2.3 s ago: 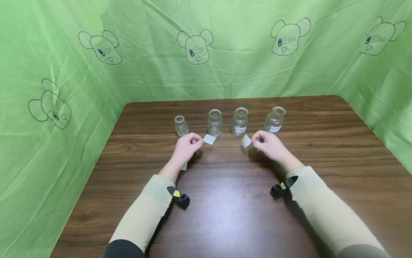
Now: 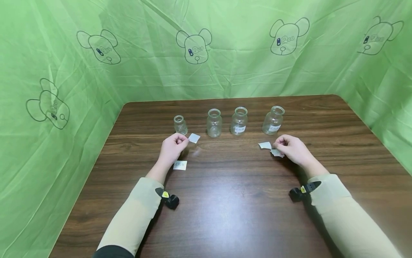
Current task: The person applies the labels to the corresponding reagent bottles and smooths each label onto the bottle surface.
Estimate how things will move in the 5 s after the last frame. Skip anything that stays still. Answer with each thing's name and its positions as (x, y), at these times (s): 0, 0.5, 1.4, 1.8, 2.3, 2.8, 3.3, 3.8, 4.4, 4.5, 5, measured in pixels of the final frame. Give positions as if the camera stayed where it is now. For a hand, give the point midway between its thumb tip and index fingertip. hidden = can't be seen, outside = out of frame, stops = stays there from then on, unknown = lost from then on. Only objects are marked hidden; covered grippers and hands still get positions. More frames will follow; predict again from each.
white adhesive label: (194, 138) (196, 137) (207, 136) (212, 135) stops
left hand: (186, 141) (187, 140) (199, 138) (205, 137) (211, 137) (216, 138) (214, 137) (210, 133) stops
right hand: (276, 145) (260, 141) (239, 139) (230, 135) (219, 135) (217, 135) (218, 135) (218, 137) (218, 136) stops

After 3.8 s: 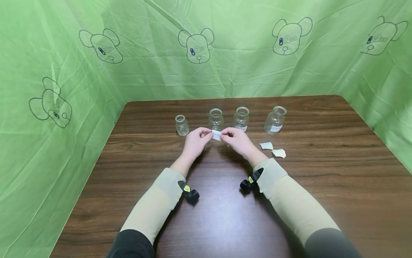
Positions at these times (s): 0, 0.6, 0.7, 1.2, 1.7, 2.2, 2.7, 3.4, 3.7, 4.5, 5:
left hand: (211, 133) (209, 133) (209, 133) (210, 133) (209, 131) (210, 129) (210, 130) (209, 129) (207, 128) (211, 121) (209, 122)
right hand: (219, 137) (220, 135) (221, 135) (221, 133) (221, 131) (221, 131) (222, 131) (221, 131) (223, 129) (217, 121) (217, 121)

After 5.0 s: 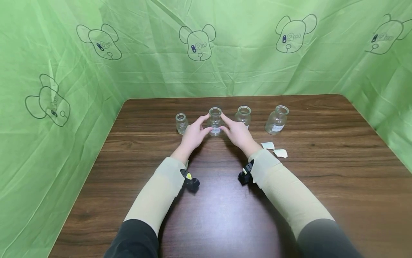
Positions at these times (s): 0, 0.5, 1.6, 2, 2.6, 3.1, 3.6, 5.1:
left hand: (210, 121) (208, 121) (207, 121) (209, 125) (208, 123) (207, 123) (207, 122) (200, 134)
right hand: (219, 120) (220, 119) (219, 120) (219, 123) (219, 122) (219, 122) (219, 121) (228, 135)

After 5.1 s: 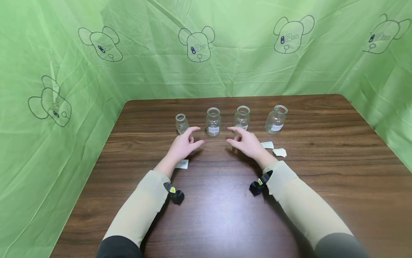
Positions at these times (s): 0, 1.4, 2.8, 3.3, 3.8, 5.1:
white adhesive label: (182, 164) (182, 164) (183, 163) (183, 161) (184, 161) (193, 143)
left hand: (200, 134) (184, 149) (185, 163) (185, 161) (186, 162) (197, 143)

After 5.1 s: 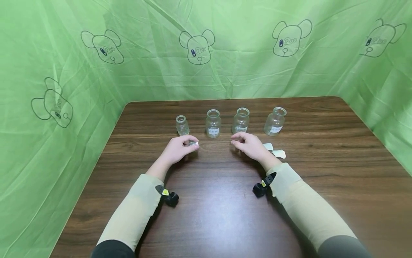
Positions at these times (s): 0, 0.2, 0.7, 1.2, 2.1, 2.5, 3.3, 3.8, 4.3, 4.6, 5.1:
white adhesive label: (193, 143) (198, 142) (209, 140) (215, 140) (219, 140) (222, 140) (224, 142) (225, 143) (226, 145) (225, 143) (222, 141)
left hand: (197, 144) (201, 142) (212, 140) (218, 140) (222, 140) (223, 141) (223, 143) (226, 144) (223, 144) (220, 143) (216, 143)
right hand: (231, 140) (230, 141) (226, 142) (224, 142) (223, 144) (225, 145) (226, 144) (229, 145) (229, 145) (232, 144) (234, 143)

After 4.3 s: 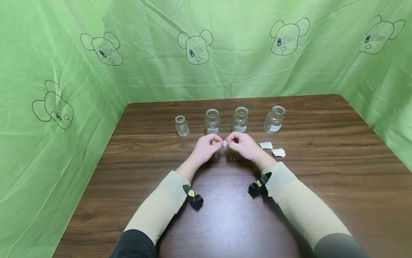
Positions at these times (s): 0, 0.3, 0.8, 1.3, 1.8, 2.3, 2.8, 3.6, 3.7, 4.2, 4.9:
white adhesive label: (225, 144) (224, 142) (221, 140) (219, 140) (218, 141) (214, 142) (211, 142) (204, 141) (202, 140) (196, 140) (190, 137)
label backing paper: (226, 144) (227, 141) (227, 140) (228, 140) (230, 141) (235, 141) (238, 142) (244, 142) (246, 142) (255, 142) (259, 144)
left hand: (222, 143) (219, 143) (215, 143) (213, 143) (210, 143) (206, 144) (203, 143) (195, 142) (194, 142) (188, 141) (182, 140)
right hand: (228, 144) (231, 143) (233, 143) (235, 142) (238, 142) (241, 143) (244, 144) (250, 144) (252, 144) (262, 143) (268, 143)

